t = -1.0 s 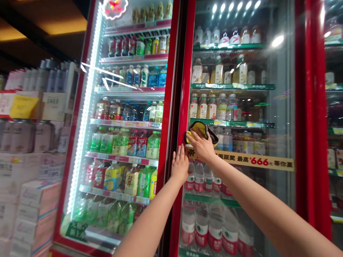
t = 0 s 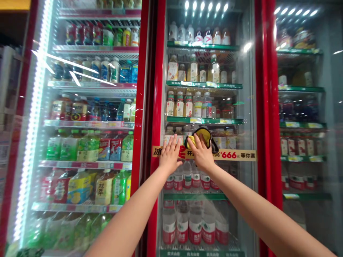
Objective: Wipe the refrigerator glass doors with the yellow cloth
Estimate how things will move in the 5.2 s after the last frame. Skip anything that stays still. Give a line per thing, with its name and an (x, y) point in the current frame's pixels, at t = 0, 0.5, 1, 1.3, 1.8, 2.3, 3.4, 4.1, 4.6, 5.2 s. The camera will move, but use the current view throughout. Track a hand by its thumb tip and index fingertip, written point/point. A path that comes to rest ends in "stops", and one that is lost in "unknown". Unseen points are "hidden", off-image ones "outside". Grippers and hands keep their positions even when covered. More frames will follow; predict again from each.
yellow cloth with black trim: (201, 138) (217, 138) (236, 138) (242, 122) (251, 123) (253, 112) (247, 106) (229, 118) (213, 120) (206, 121)
left hand: (181, 162)/(181, 139) (189, 161)/(191, 140) (207, 158)/(213, 136) (213, 153)/(217, 132) stops
right hand: (197, 151)/(188, 139) (210, 147)/(205, 134) (226, 146)/(223, 133) (233, 130)/(230, 119) (240, 132)/(237, 120) (248, 118)/(245, 110) (239, 113)/(233, 105) (226, 127)/(217, 118) (214, 130)/(201, 123) (205, 131)/(193, 125)

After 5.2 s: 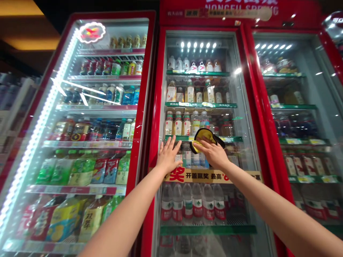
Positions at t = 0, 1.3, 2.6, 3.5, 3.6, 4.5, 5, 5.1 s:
yellow cloth with black trim: (206, 140) (168, 124) (202, 121) (231, 125) (240, 121) (253, 120) (252, 120) (252, 125)
left hand: (181, 162)/(181, 141) (170, 162)/(167, 144) (184, 154)/(182, 135) (204, 144)/(203, 127) (206, 144)/(204, 127) (224, 146)/(225, 130) (225, 141)/(227, 127) (225, 141)/(227, 127)
right hand: (205, 150)/(192, 144) (162, 133)/(153, 128) (195, 131)/(190, 121) (224, 133)/(218, 123) (231, 130)/(226, 119) (243, 127)/(243, 116) (244, 129)/(241, 118) (247, 133)/(241, 122)

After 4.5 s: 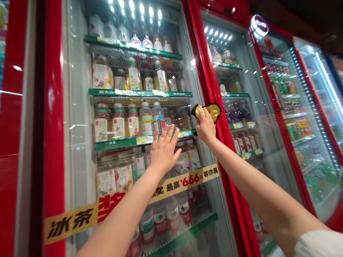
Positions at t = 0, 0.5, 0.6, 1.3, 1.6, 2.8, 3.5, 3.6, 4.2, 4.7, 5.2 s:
yellow cloth with black trim: (207, 114) (206, 114) (207, 119) (201, 100) (201, 110) (180, 104) (163, 128) (169, 122) (155, 111) (133, 113) (126, 116)
left hand: (180, 149)/(179, 128) (181, 142)/(182, 125) (180, 142)/(181, 124) (169, 140)/(178, 123) (160, 137)/(170, 122) (129, 134)/(143, 114) (101, 140)/(119, 117) (91, 142)/(113, 118) (83, 148)/(93, 117) (62, 157)/(85, 125) (31, 162)/(55, 125)
right hand: (198, 122)/(197, 109) (200, 124)/(196, 112) (203, 128)/(196, 116) (195, 109)/(195, 94) (204, 118)/(188, 110) (178, 114)/(166, 106) (157, 139)/(147, 129) (163, 134)/(156, 121) (143, 124)/(142, 110) (122, 125)/(111, 116) (116, 130)/(103, 118)

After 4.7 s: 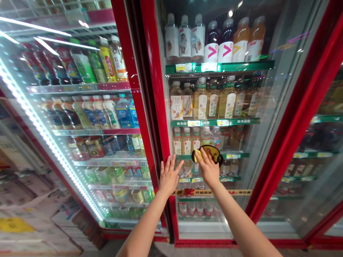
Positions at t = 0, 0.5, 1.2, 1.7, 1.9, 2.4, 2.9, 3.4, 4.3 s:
yellow cloth with black trim: (207, 154) (203, 156) (185, 164) (180, 158) (178, 148) (177, 148) (184, 156) (192, 148) (224, 151)
left hand: (177, 176)/(183, 161) (170, 178)/(173, 163) (166, 184)/(168, 167) (163, 174)/(163, 159) (161, 167)/(162, 152) (162, 168)/(163, 152) (168, 171)/(171, 157) (174, 164)/(173, 150) (194, 158)/(194, 145)
right hand: (202, 165)/(194, 154) (199, 167)/(190, 155) (180, 172)/(170, 165) (175, 164)/(165, 158) (173, 157)/(163, 150) (171, 157)/(162, 151) (179, 162)/(170, 158) (187, 157)/(178, 147) (218, 157)/(212, 146)

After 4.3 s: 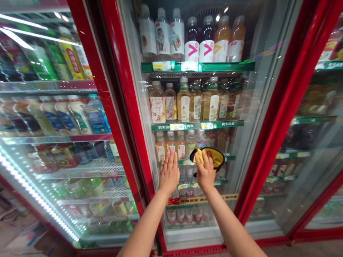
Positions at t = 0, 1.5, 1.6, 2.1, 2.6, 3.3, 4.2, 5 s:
yellow cloth with black trim: (208, 158) (254, 142) (254, 145) (254, 141) (244, 142) (256, 127) (228, 137) (192, 140)
left hand: (177, 167)/(176, 153) (212, 161)/(219, 146) (215, 159)/(222, 145) (220, 156)/(226, 141) (215, 154)/(218, 139) (203, 147)/(205, 133) (181, 149)/(179, 134) (166, 154)/(161, 140)
right hand: (202, 164)/(196, 153) (242, 151)/(240, 138) (245, 153)/(244, 139) (243, 149)/(247, 134) (237, 150)/(235, 135) (237, 133)/(240, 120) (216, 142)/(211, 134) (184, 148)/(176, 138)

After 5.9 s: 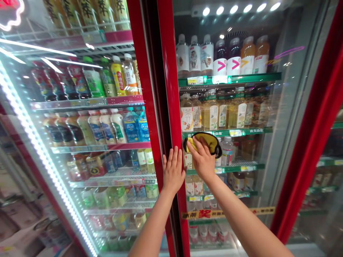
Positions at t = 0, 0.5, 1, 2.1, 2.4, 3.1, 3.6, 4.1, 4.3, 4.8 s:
yellow cloth with black trim: (203, 144) (198, 145) (196, 140) (219, 120) (233, 132) (270, 113) (287, 114) (302, 115) (300, 126) (304, 116)
left hand: (184, 166)/(181, 149) (179, 170)/(178, 153) (182, 167)/(180, 151) (196, 152)/(194, 135) (203, 150)/(202, 134) (223, 145)/(226, 129) (236, 145)/(241, 128) (250, 143)/(257, 127) (252, 144)/(260, 128) (253, 142)/(262, 126)
right hand: (195, 154)/(187, 144) (191, 152)/(181, 142) (189, 147)/(178, 137) (212, 133)/(202, 121) (224, 139)/(217, 126) (254, 123)/(251, 110) (269, 123)/(269, 110) (283, 125)/(285, 110) (284, 133)/(290, 116) (287, 122)/(294, 105)

